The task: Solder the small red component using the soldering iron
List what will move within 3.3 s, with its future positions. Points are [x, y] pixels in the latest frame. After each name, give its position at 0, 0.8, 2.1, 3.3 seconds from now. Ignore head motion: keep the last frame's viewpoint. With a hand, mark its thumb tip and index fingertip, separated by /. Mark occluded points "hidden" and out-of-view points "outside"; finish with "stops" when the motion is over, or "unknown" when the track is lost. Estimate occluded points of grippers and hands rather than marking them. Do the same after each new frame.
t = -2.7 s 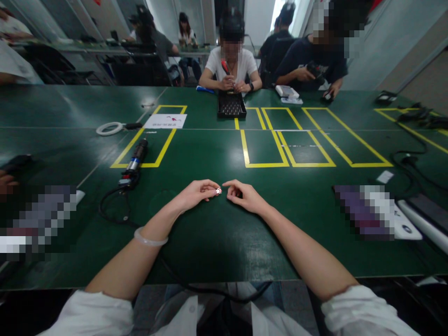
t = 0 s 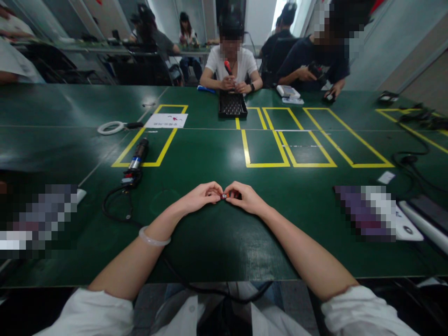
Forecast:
black and blue corded soldering tool: [137, 162] [137, 162] [204, 165] [227, 171]
left hand: [223, 199]/[223, 195] [201, 177]/[201, 175] [208, 186]/[202, 169] [229, 191]/[223, 174]

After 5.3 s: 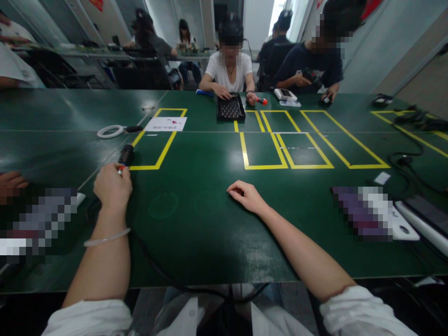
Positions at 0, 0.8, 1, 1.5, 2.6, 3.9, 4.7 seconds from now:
small red and silver component: [120, 171] [220, 198] [222, 197] [222, 196] [223, 196] [226, 193] [228, 189]
left hand: [136, 166]/[131, 166] [222, 202]/[226, 187] [222, 198]/[224, 192] [224, 199]/[222, 200] [223, 198]/[222, 202] [210, 187]/[213, 187] [137, 183]/[121, 179]
right hand: [230, 192]/[228, 193] [223, 204]/[220, 201] [224, 199]/[224, 196] [224, 199]/[223, 194] [224, 200]/[224, 196] [228, 196]/[227, 192] [230, 193]/[230, 188]

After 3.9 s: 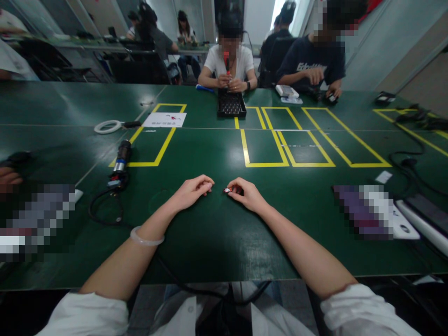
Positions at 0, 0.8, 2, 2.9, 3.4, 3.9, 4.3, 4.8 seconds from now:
black and blue corded soldering tool: [120, 164] [122, 163] [225, 168] [230, 171] [230, 171] [214, 169] [163, 163] [115, 166]
left hand: [211, 185]/[213, 185] [136, 180]/[120, 175] [222, 191]/[219, 174] [228, 195]/[224, 177] [228, 190]/[224, 171] [212, 187]/[208, 169] [167, 179]/[157, 166] [124, 181]/[107, 172]

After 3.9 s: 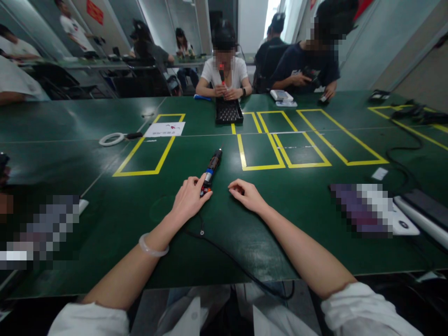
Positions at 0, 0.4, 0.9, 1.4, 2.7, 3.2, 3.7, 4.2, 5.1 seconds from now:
black and blue corded soldering tool: [209, 175] [163, 171] [118, 176] stops
left hand: [210, 191]/[206, 174] [167, 186]/[158, 174] [127, 190]/[111, 182] [122, 185]/[113, 186] [225, 196]/[223, 201] [225, 197]/[224, 199] [225, 197]/[224, 197] [225, 197]/[223, 196] [214, 188]/[216, 189]
right hand: [231, 191]/[229, 190] [231, 192]/[229, 192] [231, 192]/[228, 193] [231, 192]/[228, 193] [224, 199]/[224, 196] [226, 197]/[226, 196] stops

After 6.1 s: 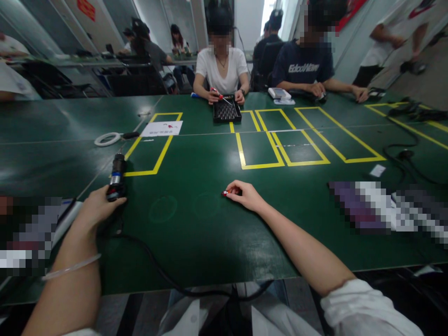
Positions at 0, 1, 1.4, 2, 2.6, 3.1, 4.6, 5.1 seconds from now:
black and blue corded soldering tool: [150, 175] [212, 172] [221, 176] [221, 177] [222, 175] [222, 174] [130, 174] [129, 176]
small red and silver component: [225, 193] [229, 190] [228, 190] [226, 192] [223, 190] hidden hidden [167, 182]

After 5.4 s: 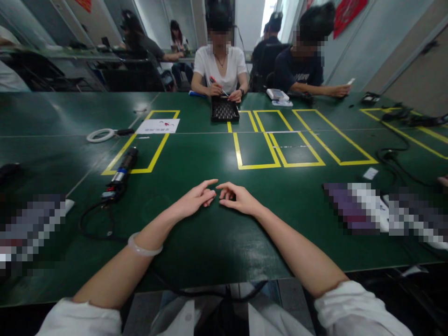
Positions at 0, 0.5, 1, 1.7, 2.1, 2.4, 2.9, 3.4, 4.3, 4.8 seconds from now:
black and blue corded soldering tool: [121, 174] [121, 174] [121, 174] [121, 174] [121, 174] [121, 174] [121, 174] [158, 174] [220, 175] [221, 176]
small red and silver component: [183, 186] [221, 195] [218, 195] [219, 195] [220, 196] [219, 195] [220, 191] [221, 192] [226, 190] [221, 193]
left hand: [215, 192]/[218, 182] [220, 199]/[219, 195] [219, 198]/[217, 195] [218, 197]/[217, 198] [219, 200]/[220, 195] [219, 198]/[219, 195] [178, 175]/[175, 167] unknown
right hand: [221, 202]/[217, 192] [220, 200]/[221, 196] [222, 200]/[220, 194] [221, 199]/[219, 195] [221, 194]/[221, 195] [220, 200]/[220, 193] [223, 194]/[222, 191] [223, 194]/[222, 190] [227, 193]/[229, 191] [224, 196]/[223, 194]

